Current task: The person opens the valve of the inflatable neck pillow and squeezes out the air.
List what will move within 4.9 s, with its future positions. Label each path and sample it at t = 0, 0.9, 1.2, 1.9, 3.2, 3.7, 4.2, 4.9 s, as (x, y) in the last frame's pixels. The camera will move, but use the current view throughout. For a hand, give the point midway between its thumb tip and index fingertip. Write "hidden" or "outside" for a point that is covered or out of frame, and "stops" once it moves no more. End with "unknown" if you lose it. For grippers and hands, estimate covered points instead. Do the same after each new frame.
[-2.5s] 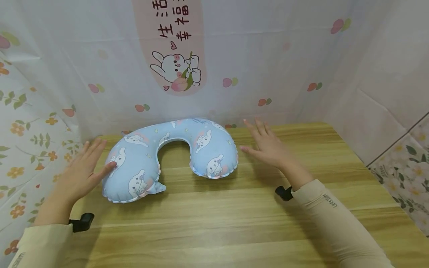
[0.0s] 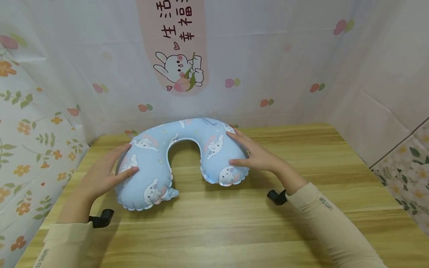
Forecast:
light blue inflatable neck pillow: (183, 129) (191, 131) (193, 131) (200, 133) (212, 136) (217, 139) (223, 140) (222, 140)
left hand: (136, 157) (143, 159) (147, 160) (154, 162) (165, 169) (171, 171) (177, 173) (177, 173)

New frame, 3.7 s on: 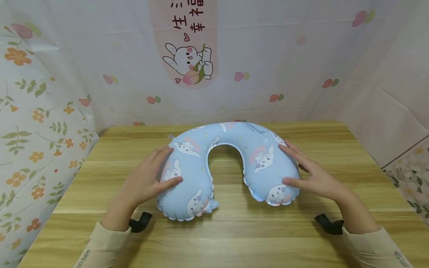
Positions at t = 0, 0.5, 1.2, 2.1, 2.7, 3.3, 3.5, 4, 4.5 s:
light blue inflatable neck pillow: (225, 133) (231, 135) (230, 135) (231, 135) (230, 137) (230, 139) (230, 141) (229, 143) (231, 137)
right hand: (284, 164) (292, 167) (292, 164) (262, 138) (229, 124) (203, 125) (198, 130) (190, 136) (190, 142)

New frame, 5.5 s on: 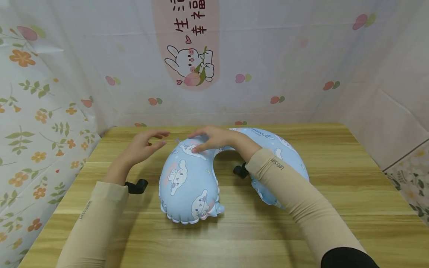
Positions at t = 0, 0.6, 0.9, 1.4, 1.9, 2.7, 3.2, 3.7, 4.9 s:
left hand: (169, 138) (177, 140) (179, 140) stops

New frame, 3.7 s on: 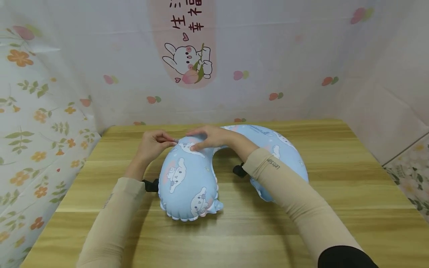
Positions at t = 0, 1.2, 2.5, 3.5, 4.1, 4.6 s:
left hand: (176, 142) (178, 141) (181, 144) (181, 146) (177, 154) (184, 161)
right hand: (189, 142) (190, 144) (191, 151) stops

